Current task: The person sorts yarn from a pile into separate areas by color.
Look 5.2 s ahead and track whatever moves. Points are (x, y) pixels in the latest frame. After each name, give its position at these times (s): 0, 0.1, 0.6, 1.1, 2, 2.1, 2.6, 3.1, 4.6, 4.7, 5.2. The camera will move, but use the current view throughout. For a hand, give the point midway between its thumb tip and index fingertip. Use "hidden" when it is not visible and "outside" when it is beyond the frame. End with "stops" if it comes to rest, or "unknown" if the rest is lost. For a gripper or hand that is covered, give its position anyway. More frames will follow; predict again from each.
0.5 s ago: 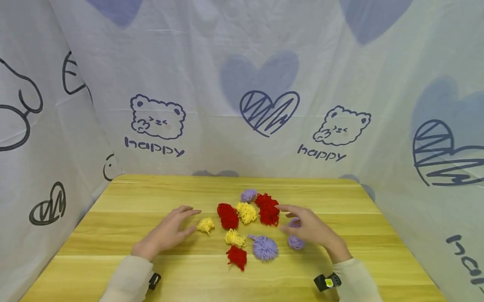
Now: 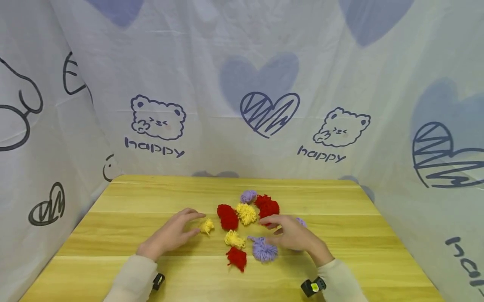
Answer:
round lavender yarn ball: (264, 250) (264, 250) (264, 250) (263, 250) (263, 251) (263, 251) (263, 252) (264, 249) (290, 230) (292, 229) (304, 223)
right hand: (258, 228) (257, 231) (256, 241) (256, 245) (257, 248) (257, 248) (259, 247) (261, 244) (284, 225) (286, 223) (300, 219)

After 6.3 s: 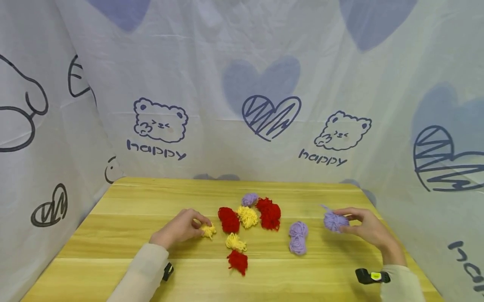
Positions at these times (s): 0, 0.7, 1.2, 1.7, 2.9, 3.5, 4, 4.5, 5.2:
round lavender yarn ball: (336, 221) (350, 224) (357, 227) (358, 230) stops
small yellow yarn bundle: (207, 230) (208, 230) (208, 231) (208, 230) (208, 231) (208, 229) (196, 226) (178, 222) (158, 222)
left hand: (208, 226) (208, 225) (208, 226) (208, 226) (208, 227) (208, 225) (197, 222) (180, 219) (161, 219)
right hand: (328, 217) (343, 222) (350, 222) (352, 225) stops

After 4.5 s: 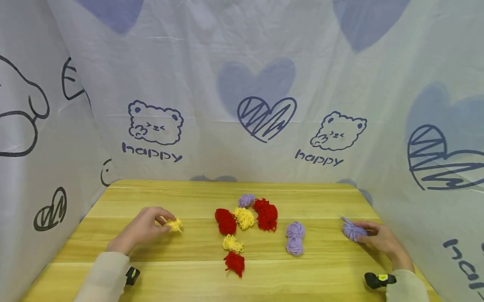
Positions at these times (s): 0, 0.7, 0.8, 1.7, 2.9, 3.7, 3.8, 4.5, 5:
small yellow yarn bundle: (175, 225) (155, 225) (152, 225) (141, 222) (143, 218) stops
left hand: (176, 221) (157, 222) (154, 222) (144, 218) (146, 215) (145, 214) (145, 214) (145, 212) (158, 206)

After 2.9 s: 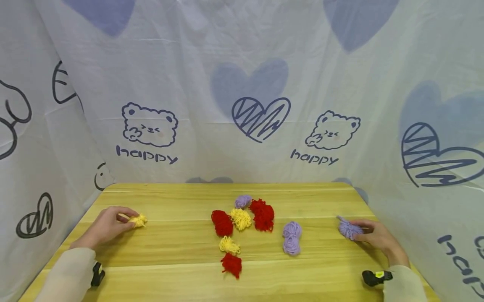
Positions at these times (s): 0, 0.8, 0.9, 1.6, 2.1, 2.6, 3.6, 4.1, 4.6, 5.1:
left hand: (141, 218) (141, 217) (141, 217) (140, 215) (153, 209) (182, 220) (220, 235) (225, 238) (229, 240) (232, 241)

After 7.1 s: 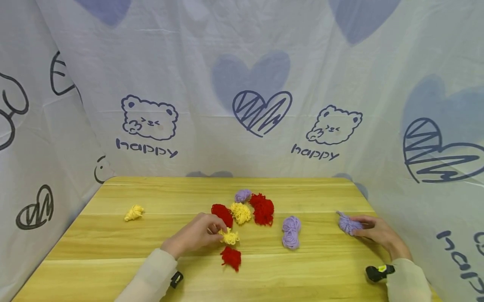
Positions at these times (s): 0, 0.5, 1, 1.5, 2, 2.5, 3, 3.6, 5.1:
loose yellow yarn bundle: (230, 237) (225, 233) (219, 232) (214, 230) (207, 227) (198, 223) (190, 221) (183, 220) (160, 214)
left hand: (225, 232) (219, 229) (213, 226) (208, 224) (202, 223) (193, 219) (186, 217) (179, 215) (158, 211)

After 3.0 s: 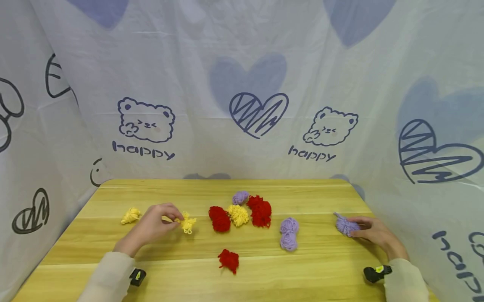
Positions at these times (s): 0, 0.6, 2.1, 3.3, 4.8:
loose yellow yarn bundle: (188, 223) (181, 222) (157, 216) (151, 215) (149, 218)
left hand: (183, 219) (177, 218) (155, 213) (147, 214) (146, 214)

